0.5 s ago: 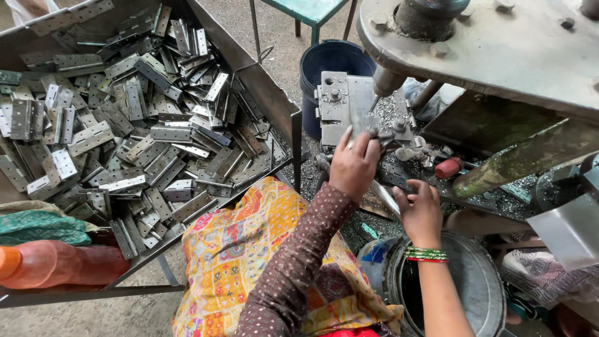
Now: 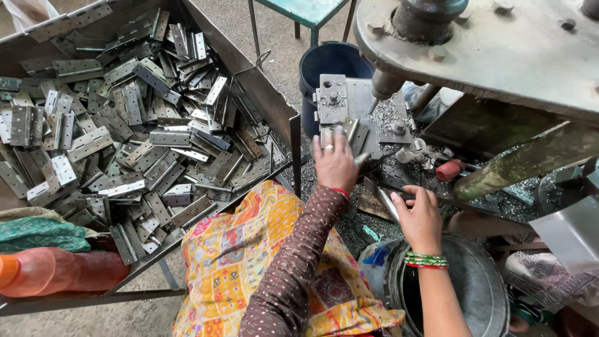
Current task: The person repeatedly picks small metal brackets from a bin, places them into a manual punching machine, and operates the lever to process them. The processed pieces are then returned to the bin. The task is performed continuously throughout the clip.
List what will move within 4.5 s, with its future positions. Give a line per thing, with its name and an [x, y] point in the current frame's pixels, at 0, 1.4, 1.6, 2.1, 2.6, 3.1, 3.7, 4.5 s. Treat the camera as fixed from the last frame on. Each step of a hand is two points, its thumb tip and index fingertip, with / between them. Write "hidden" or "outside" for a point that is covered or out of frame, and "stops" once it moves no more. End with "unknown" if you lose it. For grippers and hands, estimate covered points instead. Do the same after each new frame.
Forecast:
steel hinge with holes: [355, 137] [361, 112] [363, 104] [363, 97] [360, 93] stops
steel hinge with holes: hidden hidden hidden hidden hidden [204, 164] [362, 135] [363, 129]
metal machine lever: [387, 202] [387, 203] [381, 212] [382, 211] [395, 191] [396, 192] [388, 204] [380, 210]
left hand: [365, 153]/[339, 136] [363, 136]/[359, 138] [364, 133]/[359, 132] [371, 123]/[363, 124] [251, 160]/[235, 147] [211, 165]/[210, 160] [372, 167]/[377, 146] [364, 149]/[358, 142]
right hand: [395, 196]/[407, 190] [380, 217]/[398, 218] [376, 225]/[391, 228] [378, 227]/[395, 230] [396, 208]/[412, 219] [393, 209]/[406, 218] [381, 214]/[397, 216] [374, 226]/[391, 228]

